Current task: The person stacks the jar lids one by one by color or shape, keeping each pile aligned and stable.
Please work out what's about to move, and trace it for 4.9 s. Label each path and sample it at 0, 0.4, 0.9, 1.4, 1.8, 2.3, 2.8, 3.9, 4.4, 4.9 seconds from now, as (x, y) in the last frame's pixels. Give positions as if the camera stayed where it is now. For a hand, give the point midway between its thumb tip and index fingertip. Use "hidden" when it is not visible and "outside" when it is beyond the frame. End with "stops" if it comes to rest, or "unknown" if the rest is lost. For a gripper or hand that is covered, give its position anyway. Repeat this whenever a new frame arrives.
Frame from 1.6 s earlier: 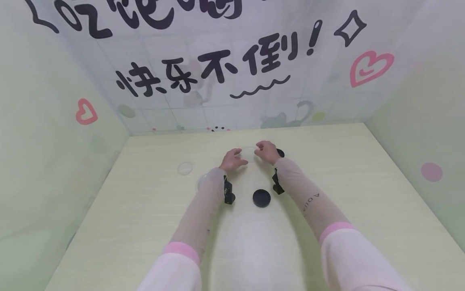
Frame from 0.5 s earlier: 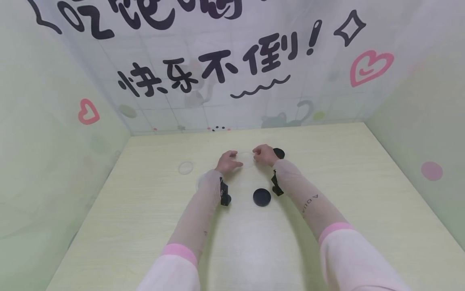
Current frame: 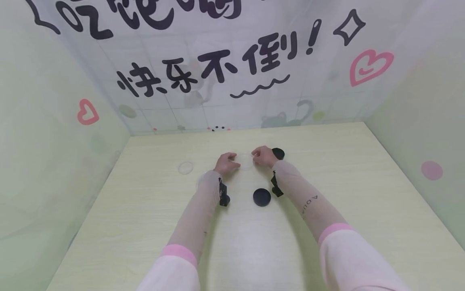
medium translucent plastic lid: (245, 160) (245, 161) (244, 161) (244, 160) (241, 158) (238, 158) (232, 158) (215, 172) (210, 178) (209, 181)
left hand: (239, 160) (237, 159) (237, 160) (236, 158) (235, 153) (229, 152) (223, 155) (207, 166) (201, 170) (201, 175)
right hand: (254, 157) (254, 157) (254, 158) (254, 156) (252, 152) (248, 150) (242, 152) (225, 164) (218, 170) (217, 174)

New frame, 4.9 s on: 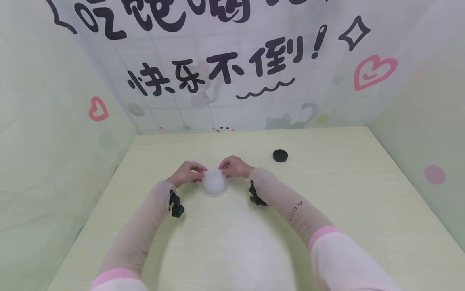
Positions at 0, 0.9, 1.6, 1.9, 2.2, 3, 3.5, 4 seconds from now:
left hand: (206, 173) (206, 175) (206, 176) (206, 175) (206, 175) (191, 162) (183, 163) (181, 165)
right hand: (222, 172) (222, 174) (222, 174) (221, 174) (221, 173) (216, 166) (206, 159) (197, 159)

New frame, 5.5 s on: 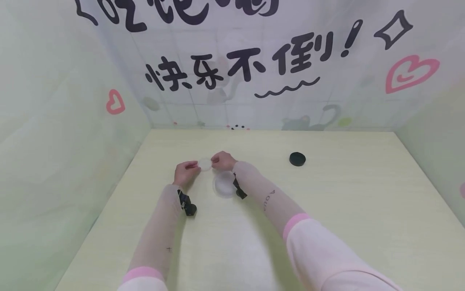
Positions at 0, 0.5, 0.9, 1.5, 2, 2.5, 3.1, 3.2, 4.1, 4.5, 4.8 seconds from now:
small translucent plastic lid: (205, 164) (211, 165) (217, 164) (218, 164) (220, 162) (222, 158) (226, 160) (227, 162) (227, 174) (228, 177) (228, 179)
left hand: (199, 165) (204, 166) (210, 166) (212, 164) (214, 163) (216, 157) (219, 158) (220, 159) (221, 169) (222, 172) (222, 174)
right hand: (211, 163) (218, 164) (223, 163) (224, 160) (227, 160) (229, 153) (232, 154) (232, 155) (231, 166) (232, 170) (232, 172)

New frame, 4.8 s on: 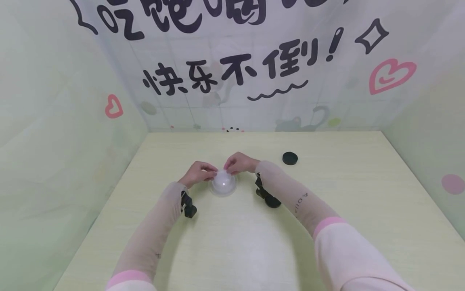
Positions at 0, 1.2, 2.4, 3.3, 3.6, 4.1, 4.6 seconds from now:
left hand: (217, 174) (218, 175) (220, 169) (249, 164) (258, 166) (268, 176) (270, 186)
right hand: (227, 172) (227, 173) (236, 166) (266, 162) (273, 163) (278, 171) (278, 182)

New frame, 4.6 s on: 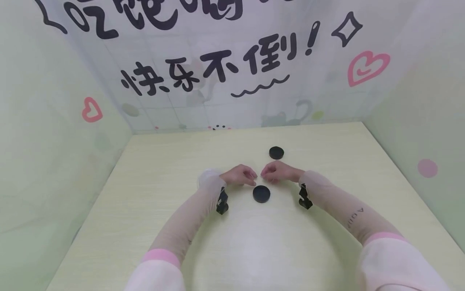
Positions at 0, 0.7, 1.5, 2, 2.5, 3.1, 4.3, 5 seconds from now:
black jar lid: (262, 193) (261, 194) (259, 185) (257, 185) (258, 185) (262, 179) (269, 161) (277, 150)
left hand: (257, 182) (257, 187) (255, 180) (253, 181) (254, 182) (259, 174) (265, 157) (272, 148)
right hand: (265, 178) (264, 187) (261, 180) (262, 179) (264, 181) (268, 174) (277, 156) (283, 145)

